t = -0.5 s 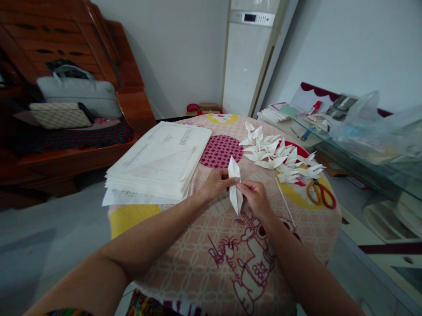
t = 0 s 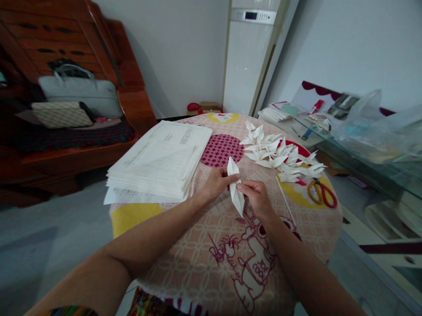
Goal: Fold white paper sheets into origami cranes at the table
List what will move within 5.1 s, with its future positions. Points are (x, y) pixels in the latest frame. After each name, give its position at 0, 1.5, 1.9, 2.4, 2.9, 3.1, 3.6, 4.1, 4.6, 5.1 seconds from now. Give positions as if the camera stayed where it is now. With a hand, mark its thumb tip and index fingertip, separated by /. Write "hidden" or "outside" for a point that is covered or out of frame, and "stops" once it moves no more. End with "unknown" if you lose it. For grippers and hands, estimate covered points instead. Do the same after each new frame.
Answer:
white folded origami paper: (235, 186) (240, 181) (240, 180) (241, 179) (243, 181) stops
right hand: (237, 186)/(243, 196) (240, 180)/(243, 189) (241, 181)/(246, 179) (241, 180)/(245, 180) (243, 181)/(244, 184) (242, 182)/(245, 184) (242, 182)/(244, 185) (243, 182)/(244, 184) (242, 182)/(242, 185) (246, 179)/(241, 187)

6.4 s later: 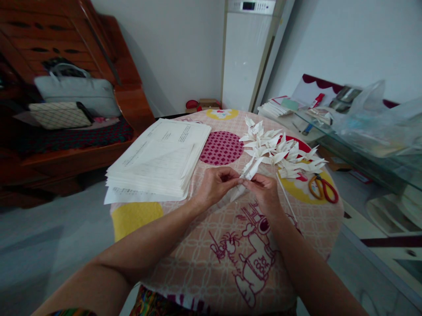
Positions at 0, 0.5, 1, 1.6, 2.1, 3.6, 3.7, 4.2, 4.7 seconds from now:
white folded origami paper: (244, 179) (244, 177) (244, 180) (242, 182) (241, 185) (234, 191) stops
left hand: (245, 180)/(240, 183) (245, 179)/(240, 178) (244, 178)/(238, 183) (244, 179)/(238, 184) (242, 183)/(236, 187) (238, 195)/(237, 193) stops
right hand: (242, 182)/(242, 180) (243, 183)/(242, 183) (242, 181)/(243, 182) (242, 180)/(246, 188) (242, 178)/(244, 184) (254, 177)/(254, 177) (254, 178)/(254, 176) (254, 178)/(253, 176) (262, 173)/(261, 174)

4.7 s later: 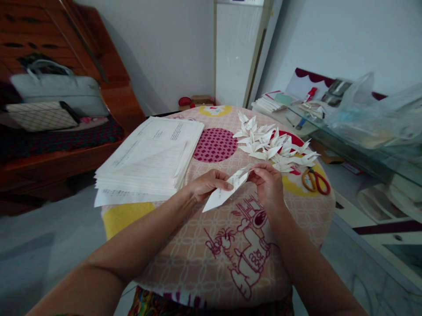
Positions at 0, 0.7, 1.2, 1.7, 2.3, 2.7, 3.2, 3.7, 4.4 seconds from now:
left hand: (233, 191)/(232, 190) (235, 190)/(229, 189) (235, 189)/(228, 189) (232, 191)/(231, 192) (236, 197)/(244, 180) (236, 198)/(245, 179) (236, 198)/(244, 179) (234, 195)/(244, 178) (237, 196)/(245, 183)
right hand: (255, 169)/(255, 169) (244, 172)/(245, 177) (244, 171)/(244, 176) (247, 171)/(246, 172) (249, 172)/(249, 176) (250, 173)/(249, 174) (251, 173)/(251, 174) (252, 171)/(252, 177) (249, 171)/(252, 178)

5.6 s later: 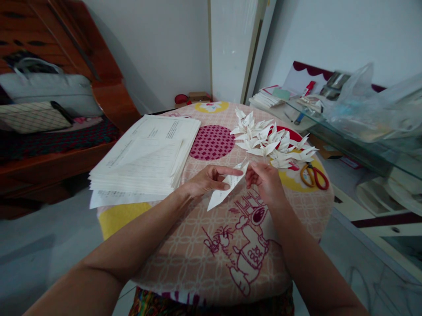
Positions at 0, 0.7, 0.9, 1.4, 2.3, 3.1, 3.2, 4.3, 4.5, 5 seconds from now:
white folded origami paper: (228, 186) (235, 181) (242, 180) (234, 185) (233, 191) (234, 193) (233, 193) (239, 171) (231, 168) (228, 179)
left hand: (232, 190)/(242, 175) (237, 184)/(237, 187) (236, 178)/(231, 175) (234, 166)/(229, 167) (229, 165)/(220, 162) (235, 171)/(227, 176) (236, 171)/(226, 177) (228, 170)/(222, 172) (221, 160)/(216, 160) (223, 162)/(218, 166)
right hand: (250, 163)/(249, 171) (236, 173)/(235, 174) (239, 173)/(240, 174) (231, 179)/(233, 184) (227, 183)/(229, 186) (227, 183)/(227, 185) (226, 184)/(227, 185) (243, 170)/(246, 168) (241, 172)/(242, 173) (229, 186)/(238, 194)

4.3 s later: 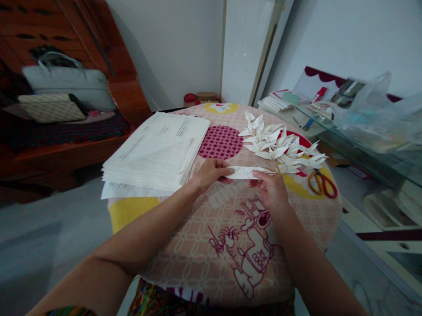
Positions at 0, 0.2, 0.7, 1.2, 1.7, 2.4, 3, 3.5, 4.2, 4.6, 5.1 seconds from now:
white folded origami paper: (247, 173) (240, 170) (237, 180) (239, 176) (240, 175) (238, 174) (236, 173) (238, 172) (238, 178) (242, 178) (243, 177)
left hand: (237, 171)/(230, 173) (231, 161)/(225, 160) (234, 163)/(228, 166) (237, 167)/(232, 174) (237, 163)/(237, 172) (236, 167)/(228, 163) (240, 172)/(237, 168) (237, 172)/(237, 169) (237, 176)/(237, 177) (238, 178)/(247, 178) (239, 180)/(248, 179)
right hand: (252, 172)/(254, 171) (250, 175)/(250, 176) (237, 187)/(245, 196) (236, 181)/(240, 187) (240, 178)/(239, 184) (237, 178)/(237, 185) (238, 180)/(244, 190) (239, 178)/(243, 188) (238, 179)/(240, 187) (240, 177)/(243, 184) (242, 177)/(244, 185)

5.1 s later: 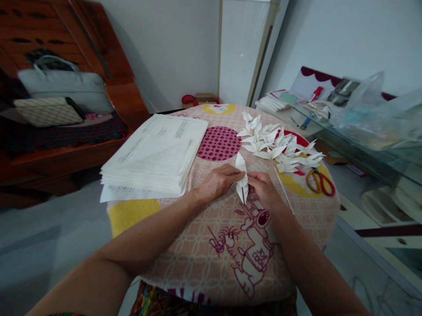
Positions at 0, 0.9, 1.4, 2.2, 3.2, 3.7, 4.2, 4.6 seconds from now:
left hand: (238, 180)/(247, 179) (234, 171)/(237, 167) (239, 177)/(236, 165) (238, 170)/(236, 168) (238, 177)/(235, 169) (237, 175)/(233, 169) (241, 174)/(236, 177) (243, 178)/(238, 180)

